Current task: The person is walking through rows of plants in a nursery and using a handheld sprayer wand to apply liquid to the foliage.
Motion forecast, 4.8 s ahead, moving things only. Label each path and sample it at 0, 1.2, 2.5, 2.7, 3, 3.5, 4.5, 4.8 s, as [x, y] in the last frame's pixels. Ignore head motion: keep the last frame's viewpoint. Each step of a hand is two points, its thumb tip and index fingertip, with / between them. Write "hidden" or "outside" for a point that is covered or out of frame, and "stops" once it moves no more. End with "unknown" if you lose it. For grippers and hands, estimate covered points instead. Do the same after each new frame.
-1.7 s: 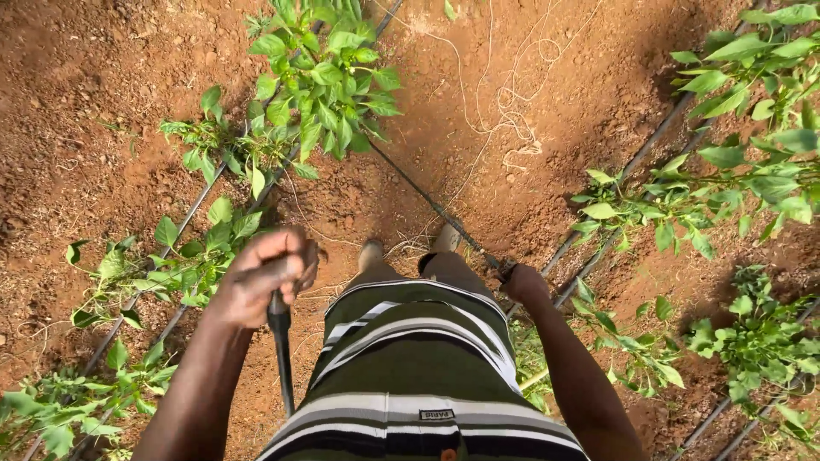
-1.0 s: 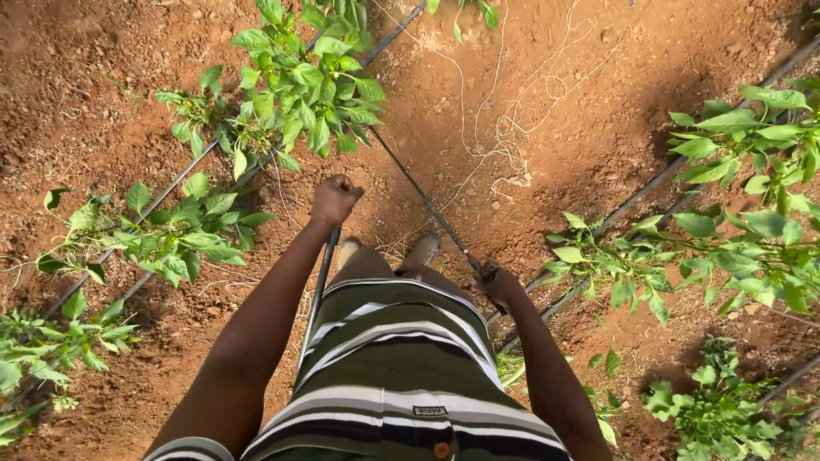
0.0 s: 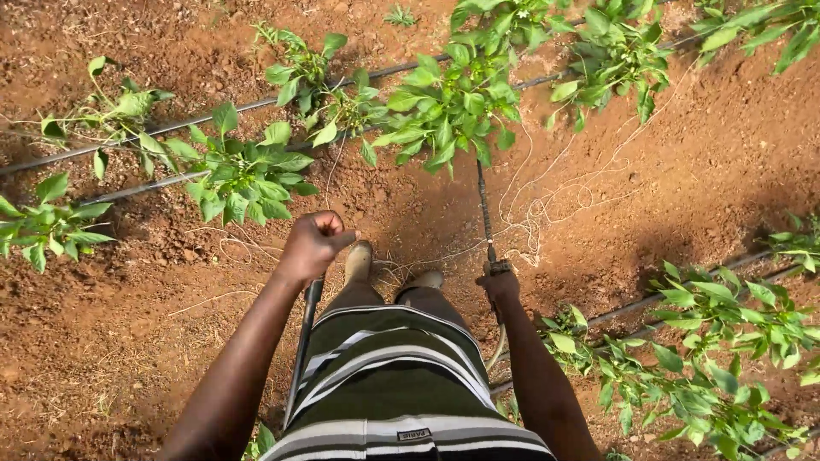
black sprayer wand: [486, 211] [470, 184] [501, 225] [518, 228] [552, 233] [569, 222] [583, 211] [597, 213]
sprayer pump lever with black grip: [309, 314] [278, 289] [403, 274] [454, 296] [523, 374] [494, 233] [498, 191] [530, 194]
left hand: [357, 234]/[339, 243] [301, 215]/[297, 224] [452, 210]/[444, 218] [513, 229]/[504, 239] [544, 343]/[533, 343] [559, 193]/[552, 197] [551, 161]/[546, 163] [585, 160]/[577, 163]
right hand: [475, 278]/[487, 284] [463, 265]/[467, 269] [503, 299]/[500, 309] [513, 301]/[514, 304] [530, 301]/[527, 310] [547, 314]/[551, 322] [569, 301]/[574, 312] [588, 297]/[591, 306]

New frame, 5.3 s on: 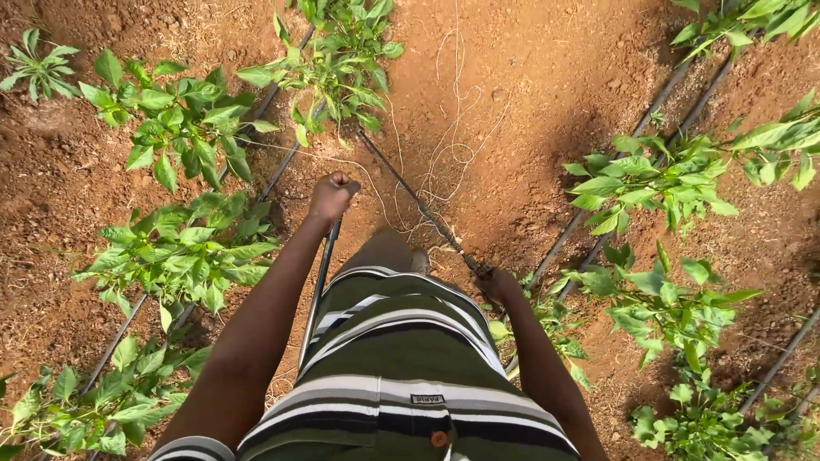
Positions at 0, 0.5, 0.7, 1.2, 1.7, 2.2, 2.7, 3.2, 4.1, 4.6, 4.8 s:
black sprayer wand: [423, 207] [439, 136] [427, 98] [415, 46] [440, 12] [445, 6] [451, 6] [441, 29] [489, 46] [506, 58] [516, 49]
sprayer pump lever with black grip: [325, 260] [334, 200] [313, 155] [342, 158] [379, 119] [393, 112] [396, 110] [377, 123] [363, 154] [433, 131] [442, 149]
left hand: [356, 187]/[354, 192] [373, 120]/[373, 128] [356, 70]/[357, 79] [360, 73]/[352, 88] [375, 40]/[375, 49] [383, 33]/[384, 43] [392, 29]/[391, 37] [372, 38]/[372, 44] [378, 73]/[372, 72] [421, 79]/[435, 97] [445, 59]/[450, 55]
right hand: [470, 281]/[484, 279] [483, 223]/[499, 229] [476, 194]/[496, 193] [468, 123]/[493, 121] [507, 71]/[524, 75] [520, 58]/[536, 59] [526, 61]/[543, 59] [510, 88]/[529, 84] [518, 141]/[537, 146] [556, 150]/[567, 156] [559, 140]/[572, 148]

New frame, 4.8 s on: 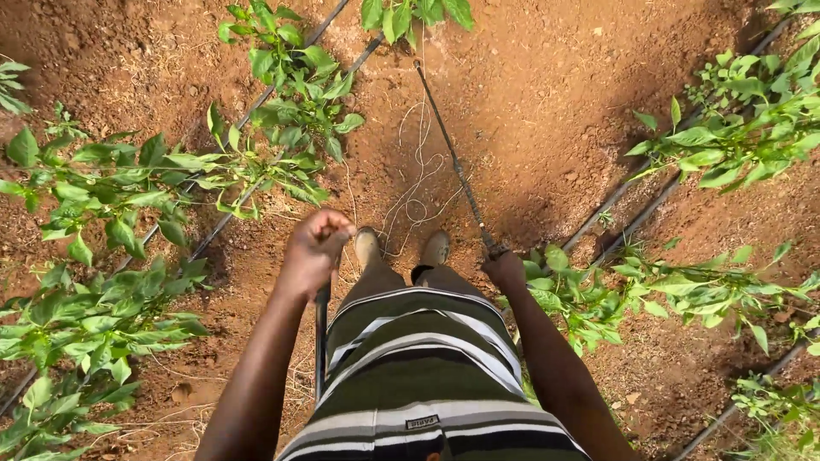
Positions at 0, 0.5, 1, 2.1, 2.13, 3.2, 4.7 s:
black sprayer wand: [457, 166] [471, 159] [474, 159] [470, 156] [471, 156] [511, 100] outside
sprayer pump lever with black grip: [322, 327] [329, 312] [345, 274] [349, 265] [350, 265] [382, 121] [481, 139]
left hand: [344, 232]/[350, 227] [347, 221]/[356, 226] [362, 207]/[360, 209] [375, 192]/[374, 195] [376, 191]/[375, 194] [431, 36]/[431, 56] [469, 59]/[466, 68]
right hand: [484, 262]/[494, 272] [499, 263]/[505, 270] [504, 263]/[511, 270] [501, 256]/[506, 260] [501, 256]/[507, 260] [535, 185]/[548, 194] [591, 59]/[593, 62]

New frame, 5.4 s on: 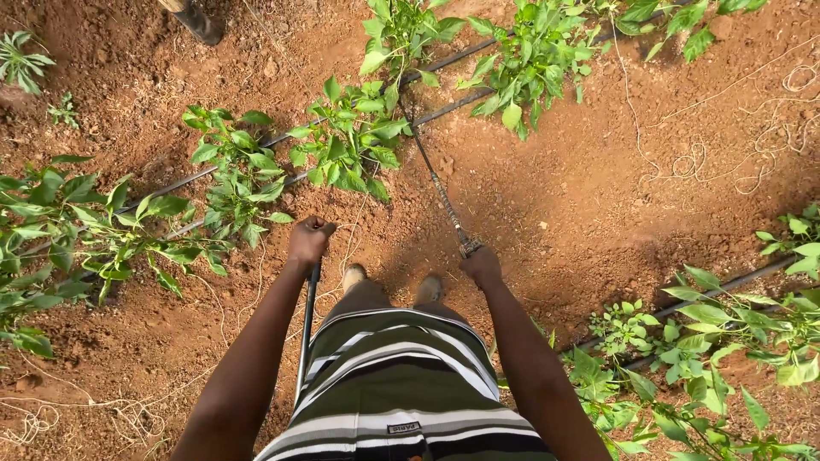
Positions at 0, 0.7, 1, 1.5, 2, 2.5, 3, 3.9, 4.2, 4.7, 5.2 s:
black sprayer wand: [436, 179] [445, 195] [450, 189] [432, 184] [413, 196] [440, 214] [458, 216] [477, 212] [466, 209] [468, 204] [483, 197]
sprayer pump lever with black grip: [310, 301] [318, 287] [330, 251] [306, 229] [285, 224] [253, 232] [324, 256] [286, 261] [269, 239] [259, 225] [262, 226]
left hand: [332, 228]/[330, 233] [350, 221]/[346, 223] [366, 206]/[360, 212] [347, 188]/[343, 191] [329, 189]/[327, 191] [299, 186]/[302, 197] [370, 209]/[371, 208] [337, 208]/[335, 208] [317, 181]/[316, 183] [303, 172]/[301, 173] [305, 170]/[303, 171]
right hand: [464, 264]/[470, 267] [466, 278]/[469, 282] [453, 278]/[465, 279] [434, 280]/[441, 280] [397, 292]/[411, 289] [422, 288]/[427, 305] [450, 316]/[469, 326] [445, 301]/[453, 308] [425, 292]/[443, 296] [433, 281]/[448, 283] [450, 270]/[455, 279]

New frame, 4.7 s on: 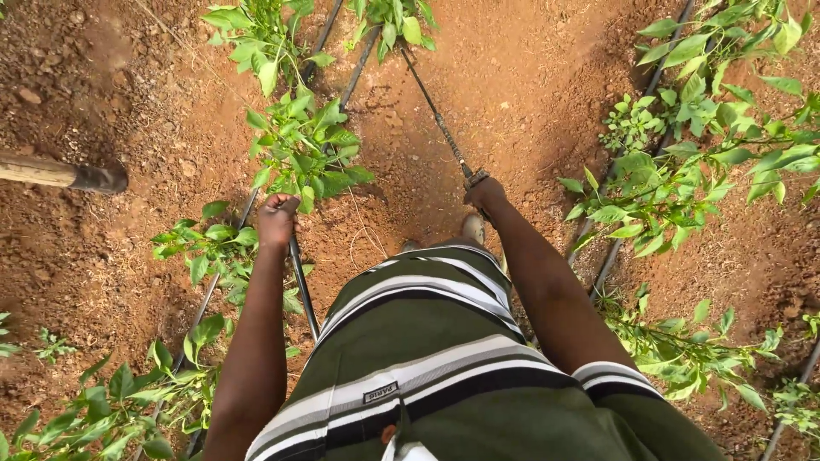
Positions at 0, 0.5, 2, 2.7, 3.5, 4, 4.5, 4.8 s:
black sprayer wand: [441, 122] [448, 105] [480, 95] [507, 30] outside outside outside outside
sprayer pump lever with black grip: [299, 269] [302, 269] [419, 199] [429, 106] [479, 25] [501, 20] outside outside
left hand: [296, 197]/[295, 201] [296, 195]/[295, 198] [427, 123]/[427, 125] [446, 42]/[439, 51] outside outside outside outside
right hand: [466, 205]/[478, 198] [471, 186]/[481, 189] [525, 157]/[537, 167] [565, 97]/[578, 108] outside outside outside outside

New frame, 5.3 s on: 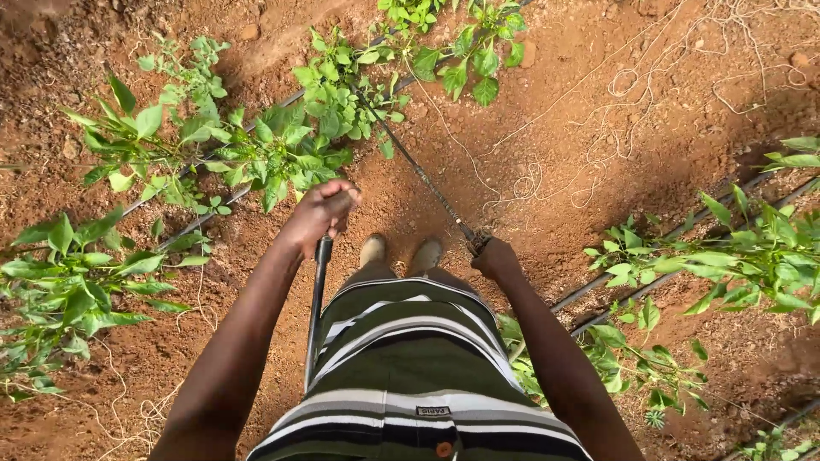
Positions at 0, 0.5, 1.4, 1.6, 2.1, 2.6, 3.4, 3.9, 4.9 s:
black sprayer wand: [419, 172] [417, 183] [473, 217] [471, 210] [486, 215] [498, 204] [506, 208] [447, 201] [421, 191]
sprayer pump lever with black grip: [319, 284] [304, 279] [202, 343] [297, 266] [265, 351] [356, 262] [388, 258] [381, 277] [331, 249]
left hand: [351, 197]/[359, 198] [335, 210]/[336, 210] [216, 283]/[228, 295] [340, 202]/[342, 200] [263, 309]/[258, 326] [397, 205]/[396, 203] [435, 190]/[431, 189] [431, 195]/[435, 199] [365, 190]/[364, 197]
right hand: [468, 263]/[486, 263] [460, 283]/[481, 283] [463, 318]/[481, 328] [463, 312]/[482, 323] [478, 316]/[498, 328] [502, 301]/[520, 311] [517, 306]/[529, 310] [487, 277]/[502, 273] [458, 286]/[474, 293]

